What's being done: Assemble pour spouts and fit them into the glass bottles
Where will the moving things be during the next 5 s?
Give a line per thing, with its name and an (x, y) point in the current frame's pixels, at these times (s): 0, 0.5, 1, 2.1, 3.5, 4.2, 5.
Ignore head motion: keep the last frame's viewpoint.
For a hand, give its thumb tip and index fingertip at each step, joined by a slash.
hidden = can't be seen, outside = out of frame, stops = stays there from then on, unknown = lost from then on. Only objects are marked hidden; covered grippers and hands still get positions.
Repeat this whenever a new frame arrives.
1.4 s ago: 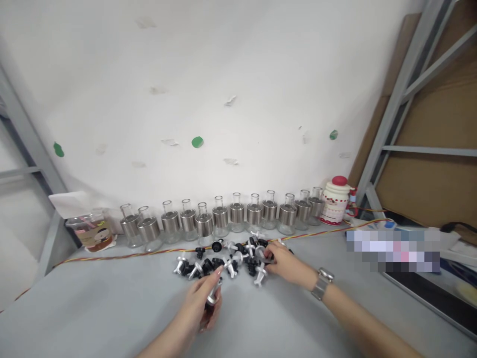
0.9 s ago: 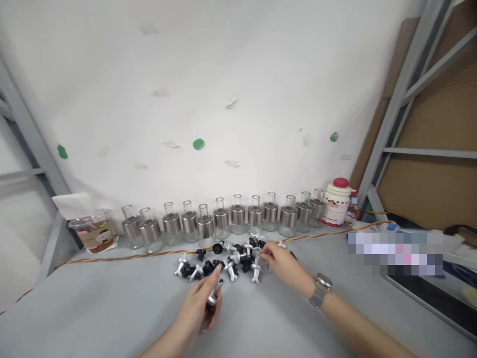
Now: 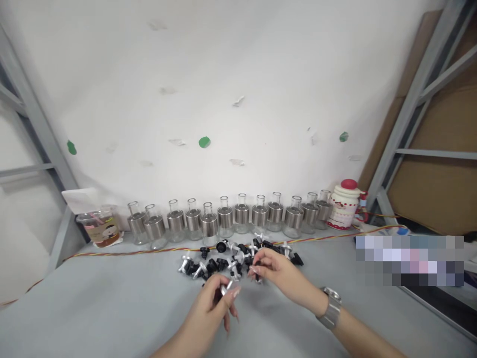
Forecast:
silver and black pour spout: (226, 290) (231, 302) (236, 310) (231, 312) stops
small black tube: (252, 276) (247, 278) (247, 299) hidden (245, 309) (246, 304) (243, 311)
left hand: (236, 287)/(233, 292) (231, 279)/(232, 293) (248, 313)/(238, 309) (248, 313)/(234, 313) (250, 317)/(234, 308) (249, 316)/(233, 308) (247, 312)/(232, 310)
right hand: (253, 266)/(255, 266) (255, 274)/(254, 269) (257, 312)/(261, 287) (249, 303)/(261, 298) (245, 297)/(256, 309) (248, 284)/(251, 306) (242, 299)/(251, 309)

